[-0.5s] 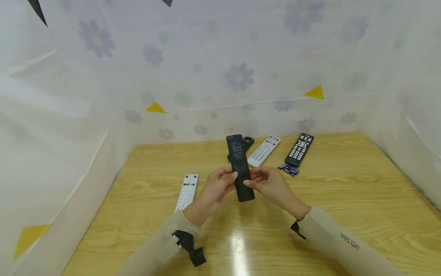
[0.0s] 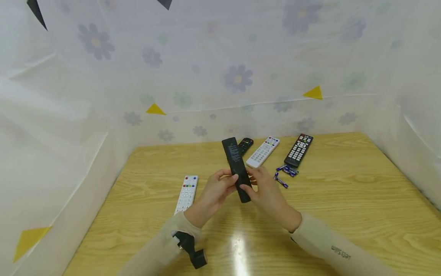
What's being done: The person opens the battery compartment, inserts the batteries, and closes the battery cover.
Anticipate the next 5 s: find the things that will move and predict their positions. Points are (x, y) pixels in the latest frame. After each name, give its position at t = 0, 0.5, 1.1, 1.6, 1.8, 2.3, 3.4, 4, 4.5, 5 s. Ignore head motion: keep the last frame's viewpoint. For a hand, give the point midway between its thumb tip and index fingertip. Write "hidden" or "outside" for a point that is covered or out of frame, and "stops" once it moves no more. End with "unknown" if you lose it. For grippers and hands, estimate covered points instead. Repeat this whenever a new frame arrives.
long black rectangular remote: (238, 169) (237, 172) (233, 177) (224, 190) (221, 194) (214, 198) (206, 205) (207, 205) (208, 209) (208, 209)
left hand: (239, 175) (238, 178) (228, 182) (217, 192) (215, 196) (209, 201) (205, 206) (205, 205) (211, 189) (226, 163)
right hand: (244, 178) (239, 180) (237, 182) (231, 194) (227, 198) (222, 204) (213, 214) (215, 213) (227, 209) (244, 206)

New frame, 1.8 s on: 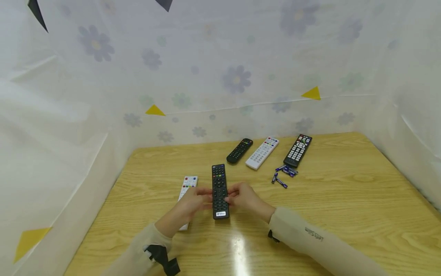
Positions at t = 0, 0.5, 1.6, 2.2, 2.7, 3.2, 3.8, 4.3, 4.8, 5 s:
long black rectangular remote: (220, 192) (213, 196) (205, 203) (206, 203) (207, 206) stops
left hand: (214, 196) (209, 201) (204, 206) (205, 205) (211, 189) (225, 163) (237, 151) (241, 154) stops
right hand: (227, 198) (222, 204) (213, 214) (215, 213) (227, 209) (243, 206) (257, 210) (258, 212) stops

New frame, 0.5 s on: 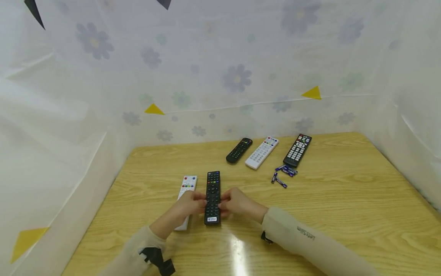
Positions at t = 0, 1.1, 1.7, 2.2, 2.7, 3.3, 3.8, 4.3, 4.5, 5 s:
long black rectangular remote: (213, 197) (205, 204) (206, 204) (207, 208) stops
left hand: (208, 201) (204, 206) (204, 205) (210, 189) (225, 163) (237, 150) (241, 154) (241, 155) (240, 153) (237, 151)
right hand: (221, 204) (212, 214) (214, 213) (227, 209) (243, 206) (257, 210) stops

